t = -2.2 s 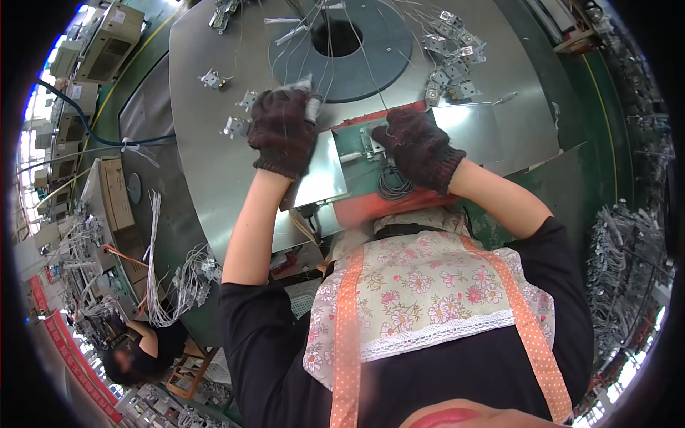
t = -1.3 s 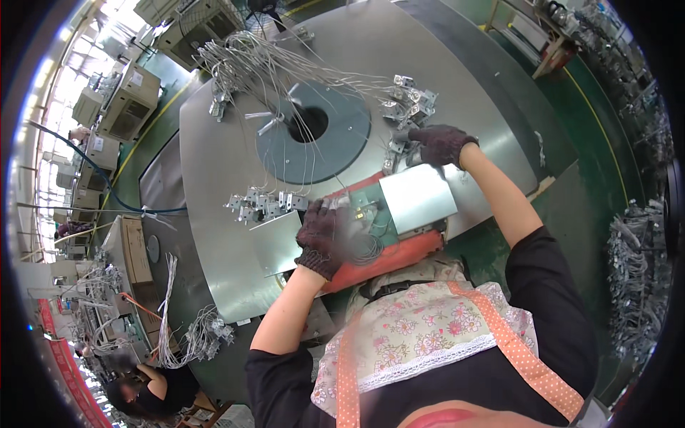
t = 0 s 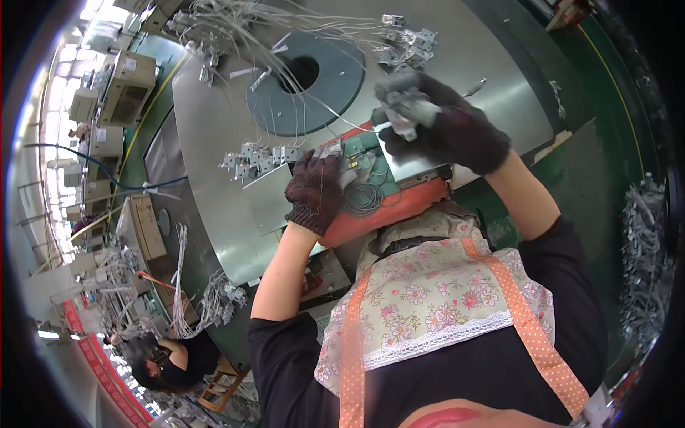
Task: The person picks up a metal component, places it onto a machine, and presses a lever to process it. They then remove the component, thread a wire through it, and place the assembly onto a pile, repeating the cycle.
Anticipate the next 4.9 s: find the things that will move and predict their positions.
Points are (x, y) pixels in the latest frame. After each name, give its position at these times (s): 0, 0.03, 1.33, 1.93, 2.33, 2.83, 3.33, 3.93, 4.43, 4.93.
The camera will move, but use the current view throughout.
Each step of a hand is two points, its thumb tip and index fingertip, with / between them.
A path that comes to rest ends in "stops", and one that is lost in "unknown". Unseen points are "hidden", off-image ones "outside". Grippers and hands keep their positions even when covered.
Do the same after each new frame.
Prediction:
metal thermostat with wire: (332, 152) (332, 151) (342, 150) (349, 160) (298, 122) (308, 138) (322, 137) stops
metal thermostat with wire: (402, 109) (401, 104) (427, 109) (455, 117) (347, 162) (343, 161) (344, 153) (346, 144) (347, 153) (333, 150)
metal thermostat with wire: hidden hidden hidden hidden hidden hidden hidden (406, 76) (484, 61) (434, 111)
left hand: (353, 174)/(340, 146) (353, 174)/(339, 146) (356, 170)/(345, 148) (366, 169)/(352, 144) (311, 137)/(306, 127) (302, 147)/(294, 136) (354, 174)/(353, 158) (367, 171)/(347, 147) (357, 171)/(352, 151) (357, 172)/(341, 147)
right hand: (419, 111)/(390, 91) (408, 102)/(383, 87) (430, 117)/(406, 101) (482, 115)/(413, 120) (370, 171)/(351, 157) (362, 167)/(340, 142) (364, 168)/(334, 137) (411, 100)/(406, 88) (478, 60)/(463, 48) (436, 102)/(402, 76)

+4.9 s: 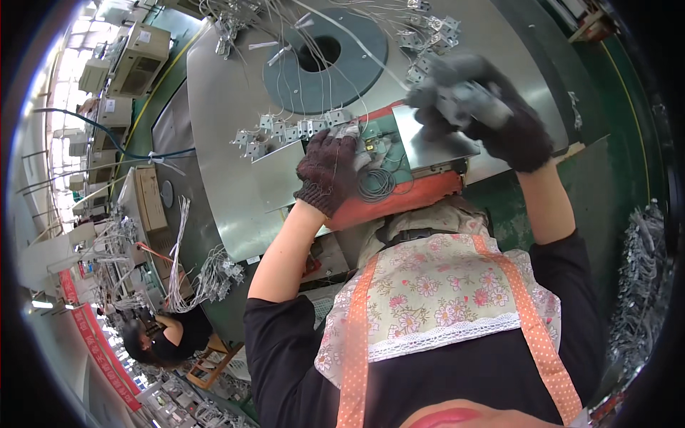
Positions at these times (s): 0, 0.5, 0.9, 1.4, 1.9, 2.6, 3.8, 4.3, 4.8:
metal thermostat with wire: (348, 133) (347, 134) (348, 131) (362, 130) (361, 140) (342, 104) (317, 122) stops
metal thermostat with wire: (460, 102) (417, 94) (424, 94) (454, 91) (455, 102) (361, 146) (351, 125) (352, 126) (338, 127)
left hand: (370, 157)/(357, 130) (367, 157)/(354, 129) (366, 157)/(354, 128) (378, 155)/(363, 133) (381, 148)/(367, 124) (342, 101)/(337, 90) (367, 154)/(369, 134) (384, 155)/(370, 129) (372, 157)/(358, 126)
right hand: (463, 92)/(430, 63) (446, 105)/(397, 70) (434, 118)/(403, 71) (464, 102)/(440, 74) (474, 115)/(423, 85) (384, 152)/(367, 140) (371, 163)/(357, 132) (426, 94)/(426, 82) (460, 44)/(453, 34)

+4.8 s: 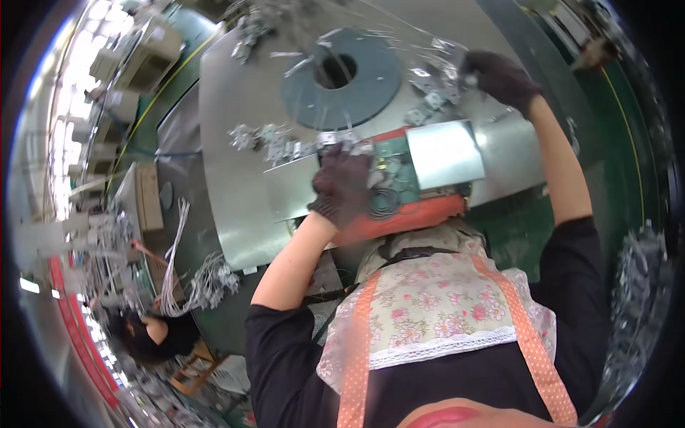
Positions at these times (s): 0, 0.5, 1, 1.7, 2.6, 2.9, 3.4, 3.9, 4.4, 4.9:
metal thermostat with wire: (351, 144) (357, 142) (354, 144) hidden (355, 142) (353, 143) (356, 141) (353, 142) (353, 139) (340, 131)
metal thermostat with wire: hidden hidden hidden hidden (489, 53) (470, 69) (492, 27) (492, 65) (454, 70) (488, 85)
right hand: (473, 73)/(466, 63) (463, 87)/(456, 78) (473, 82)/(473, 55) (438, 106)/(436, 96) (488, 54)/(475, 48) (457, 79)/(471, 65) (499, 64)/(511, 53) (490, 69)/(481, 55) (451, 79)/(459, 60) (482, 100)/(485, 71)

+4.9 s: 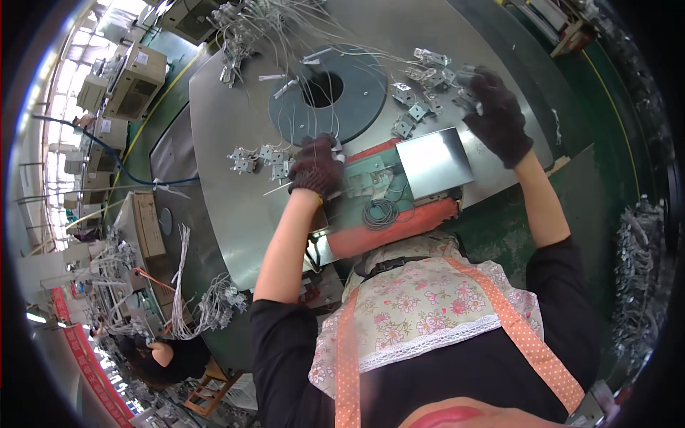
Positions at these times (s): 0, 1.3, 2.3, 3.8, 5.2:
metal thermostat with wire: (330, 148) (291, 154) stops
metal thermostat with wire: (467, 91) (402, 126) (397, 137) (358, 170) (354, 164)
metal thermostat with wire: hidden hidden hidden (396, 118) (451, 106)
left hand: (341, 155)/(331, 142) (293, 154)/(285, 154) (299, 158)/(294, 153) (368, 188)/(368, 175) (374, 187)/(361, 161)
right hand: (462, 106)/(463, 78) (407, 144)/(390, 106) (397, 157)/(393, 134) (411, 140)/(394, 119) (463, 89)/(436, 86)

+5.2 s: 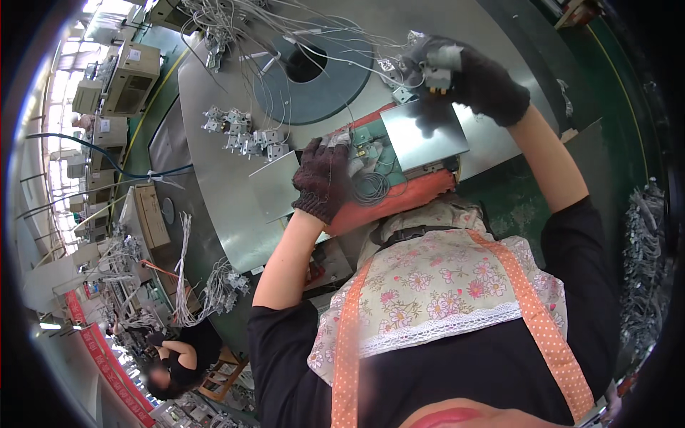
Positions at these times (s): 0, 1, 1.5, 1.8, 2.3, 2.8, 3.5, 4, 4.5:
metal thermostat with wire: (338, 140) (334, 142) (332, 142) (335, 140) (338, 142) (314, 121) (298, 131) (299, 142) (299, 142)
metal thermostat with wire: (433, 71) (393, 95) (374, 103) (374, 104) (399, 99) (354, 144) (348, 151) (342, 139) (337, 142)
left hand: (361, 162)/(346, 136) (360, 163)/(344, 137) (355, 162)/(352, 138) (356, 160)/(356, 137) (362, 163)/(347, 139) (321, 128)/(319, 117) (308, 133)/(302, 127) (365, 167)/(361, 145) (364, 165)/(345, 137)
right hand: (444, 51)/(415, 50) (395, 96)/(370, 79) (395, 121)/(353, 80) (392, 127)/(352, 85) (422, 108)/(381, 86) (372, 158)/(350, 137) (367, 156)/(353, 141) (363, 174)/(340, 134) (401, 90)/(400, 74)

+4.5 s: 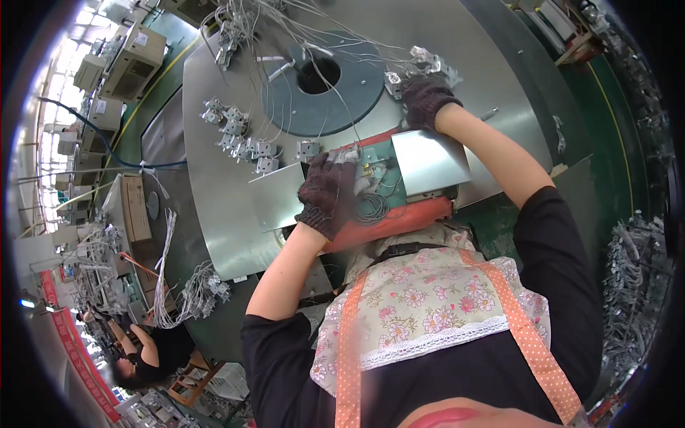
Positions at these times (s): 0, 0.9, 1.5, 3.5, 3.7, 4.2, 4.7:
metal thermostat with wire: (345, 156) (343, 157) (342, 157) (355, 165) (341, 139) (292, 123) (305, 150)
metal thermostat with wire: (420, 81) (432, 114) (392, 128) (423, 133) (374, 168) (357, 166) (354, 151)
right hand: (410, 113)/(411, 97) (435, 119)/(422, 106) (401, 123)/(370, 122) (410, 160)/(405, 121) (383, 185)/(367, 156) (375, 172)/(363, 160) (369, 185)/(351, 137)

